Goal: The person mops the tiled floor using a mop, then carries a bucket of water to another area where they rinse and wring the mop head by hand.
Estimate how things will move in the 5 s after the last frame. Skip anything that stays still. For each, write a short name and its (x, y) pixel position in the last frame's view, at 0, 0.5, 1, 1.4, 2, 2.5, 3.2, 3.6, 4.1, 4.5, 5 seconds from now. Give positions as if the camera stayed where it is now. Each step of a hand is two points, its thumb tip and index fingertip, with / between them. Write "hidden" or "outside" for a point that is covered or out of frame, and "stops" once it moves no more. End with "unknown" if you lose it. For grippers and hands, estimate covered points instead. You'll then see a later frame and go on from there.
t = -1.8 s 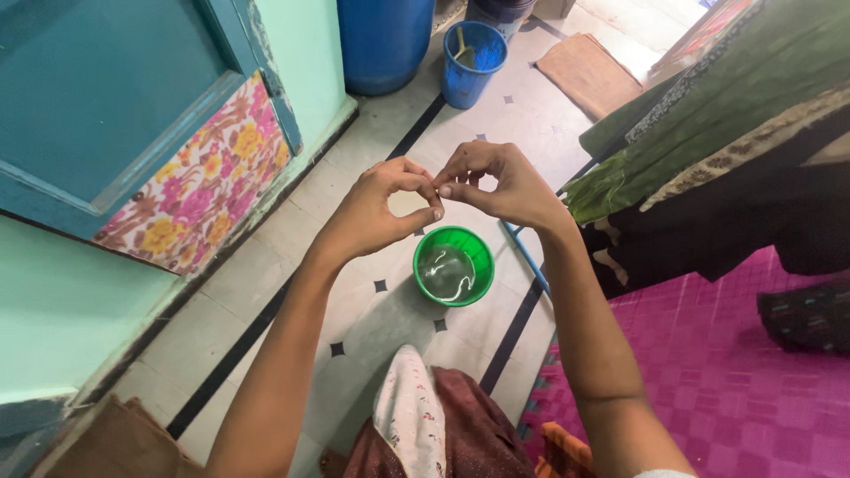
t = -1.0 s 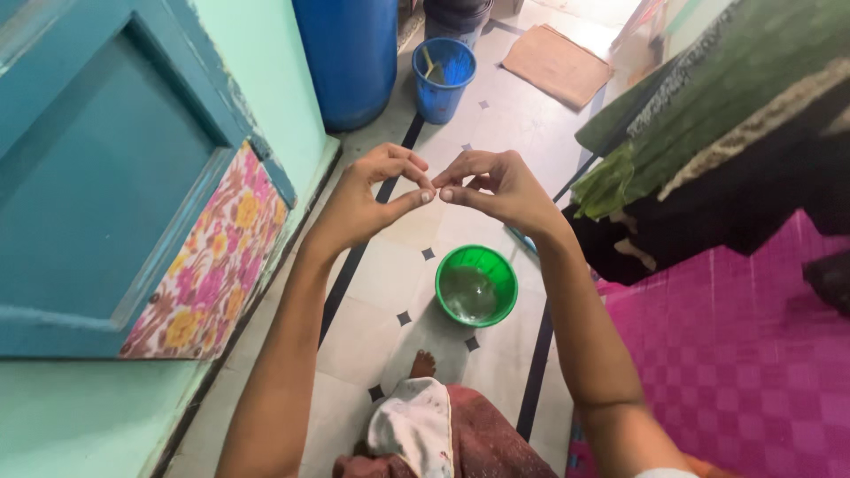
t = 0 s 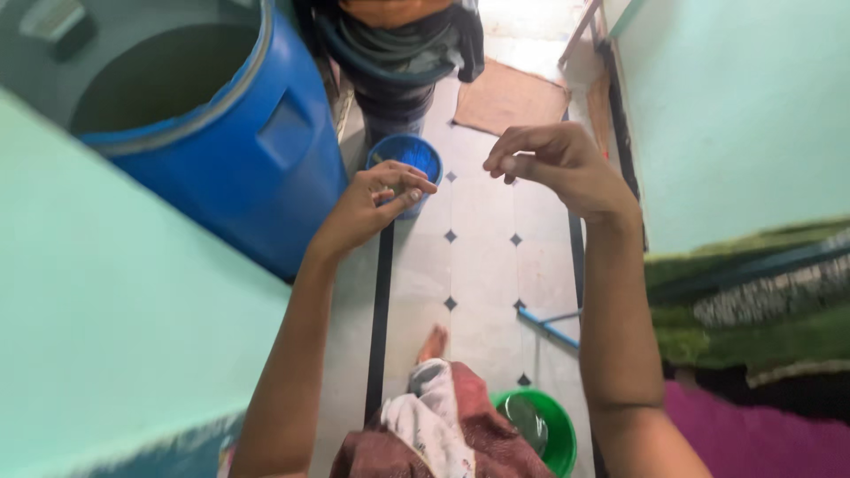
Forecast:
left hand: (421, 194)/(430, 190) (423, 41)/(426, 51) (423, 33)/(429, 49) (417, 2)/(428, 23) (564, 135)/(566, 153) outside outside outside outside unknown
right hand: (509, 174)/(497, 175) (450, 66)/(450, 67) (457, 51)/(449, 50) (472, 139)/(476, 140) (607, 221)/(583, 218) outside unknown

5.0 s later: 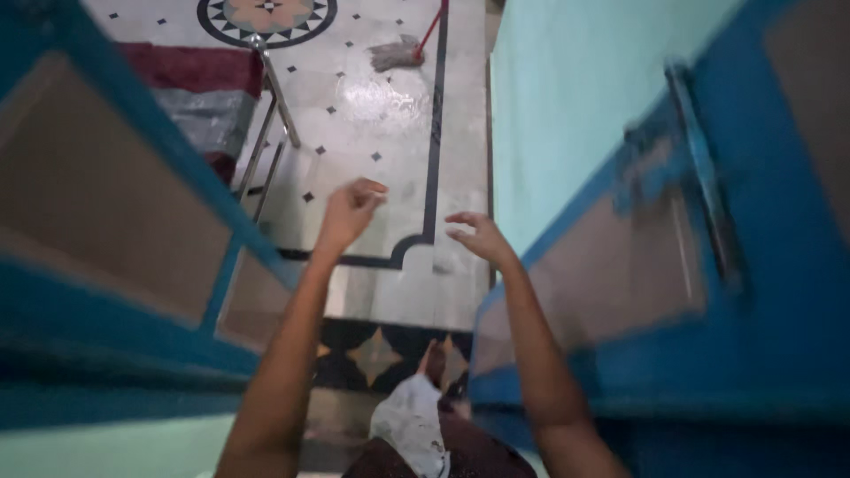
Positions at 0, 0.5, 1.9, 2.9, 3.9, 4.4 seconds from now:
string mop with red handle: (428, 35) (428, 35) (508, 17) outside outside outside
left hand: (377, 197)/(378, 192) (349, 43)/(349, 42) outside outside outside outside
right hand: (449, 234)/(448, 222) (410, 78)/(408, 76) outside outside outside outside

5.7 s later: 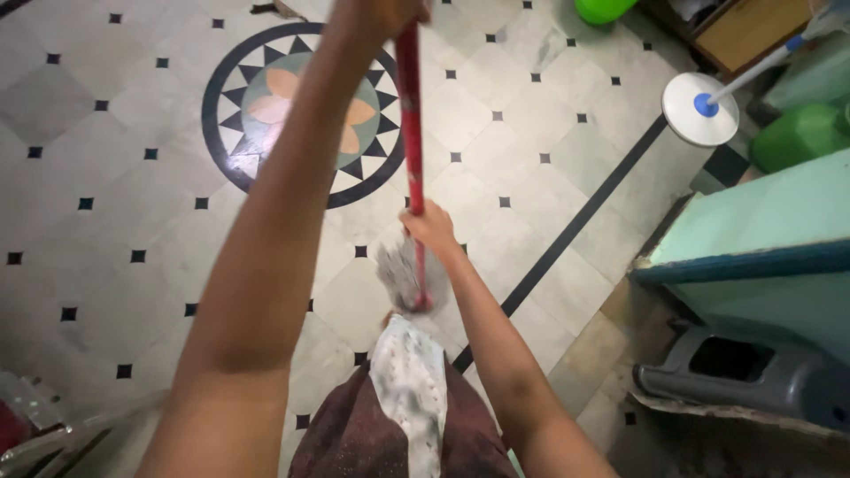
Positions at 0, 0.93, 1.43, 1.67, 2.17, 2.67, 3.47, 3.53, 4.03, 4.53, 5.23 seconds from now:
string mop with red handle: (416, 193) (184, 54) outside outside outside (128, 4) outside outside outside outside outside
right hand: (401, 211)/(405, 219) (228, 95)/(241, 97) (24, 152)/(34, 152) (38, 127)/(53, 124) (298, 6)/(309, 10) (197, 57)/(210, 60) outside/(18, 281) outside/(7, 286) outside (19, 246)/(34, 244) (84, 189)/(95, 188)

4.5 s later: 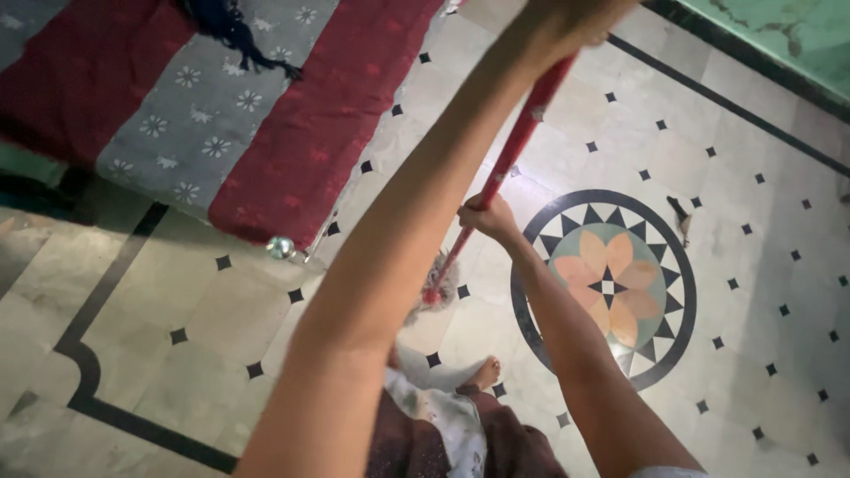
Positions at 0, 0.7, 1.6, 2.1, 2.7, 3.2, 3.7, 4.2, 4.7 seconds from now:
string mop with red handle: (487, 193) (574, 253) (596, 278) (694, 411) (709, 414) outside outside outside outside
left hand: outside/(640, 25) (800, 155)/(753, 178) outside/(835, 367) outside outside outside outside outside outside
right hand: (462, 213)/(463, 216) (530, 249)/(529, 250) (580, 268)/(586, 262) (623, 372)/(624, 379) (689, 394)/(687, 394) outside (739, 451)/(730, 452) outside outside

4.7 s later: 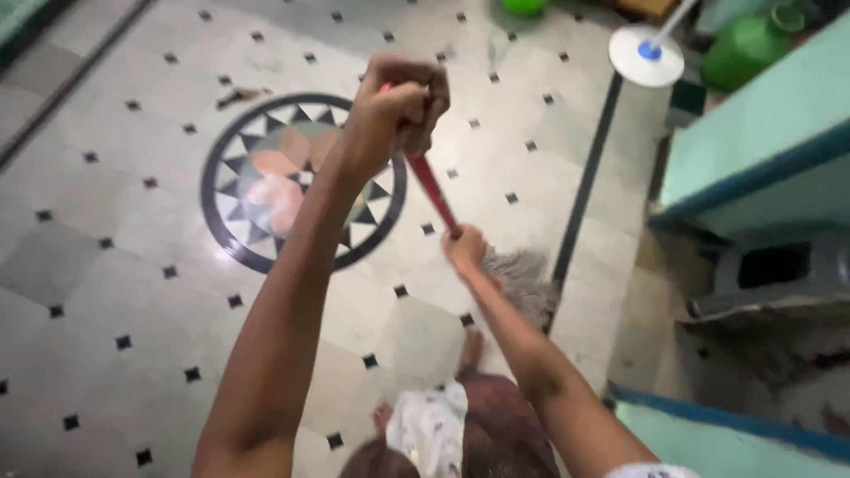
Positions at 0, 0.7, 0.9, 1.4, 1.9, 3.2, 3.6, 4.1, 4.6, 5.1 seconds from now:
string mop with red handle: (450, 223) (235, 332) (334, 356) (619, 438) outside (622, 463) outside outside outside outside
left hand: (422, 110)/(427, 121) (6, 256)/(44, 280) (155, 289)/(167, 330) (727, 429)/(747, 451) outside outside outside outside outside outside
right hand: (446, 229)/(449, 233) (256, 322)/(270, 320) (336, 334)/(347, 329) (575, 385)/(582, 388) outside (579, 408)/(579, 407) (335, 477)/(336, 476) outside outside outside

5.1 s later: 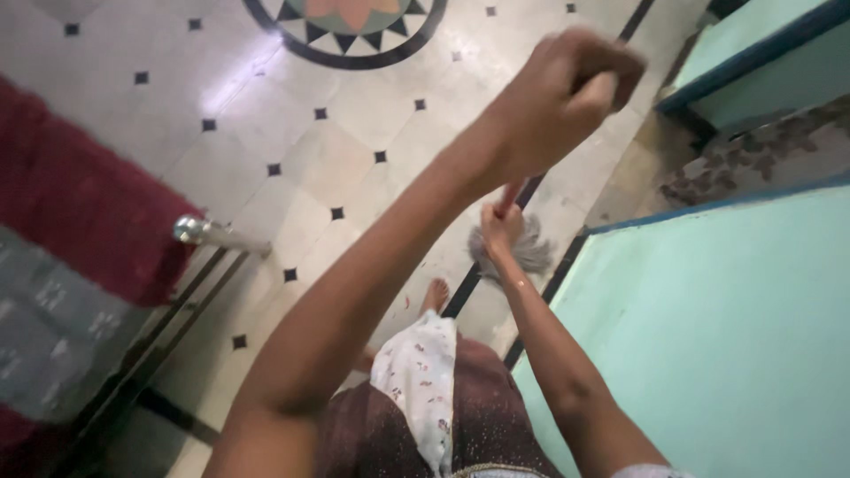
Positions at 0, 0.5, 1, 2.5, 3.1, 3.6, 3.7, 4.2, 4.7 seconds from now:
string mop with red handle: (506, 202) (302, 219) (416, 297) (68, 135) (101, 39) (119, 130) (83, 80) (95, 174) outside
left hand: (596, 87)/(616, 98) (411, 145)/(411, 157) (483, 291)/(469, 303) outside outside outside outside outside outside
right hand: (488, 207)/(490, 216) (299, 219)/(300, 220) (397, 266)/(400, 263) (166, 142)/(161, 138) (155, 104)/(154, 101) (126, 116)/(121, 101) (150, 127)/(151, 123) outside/(24, 159) unknown

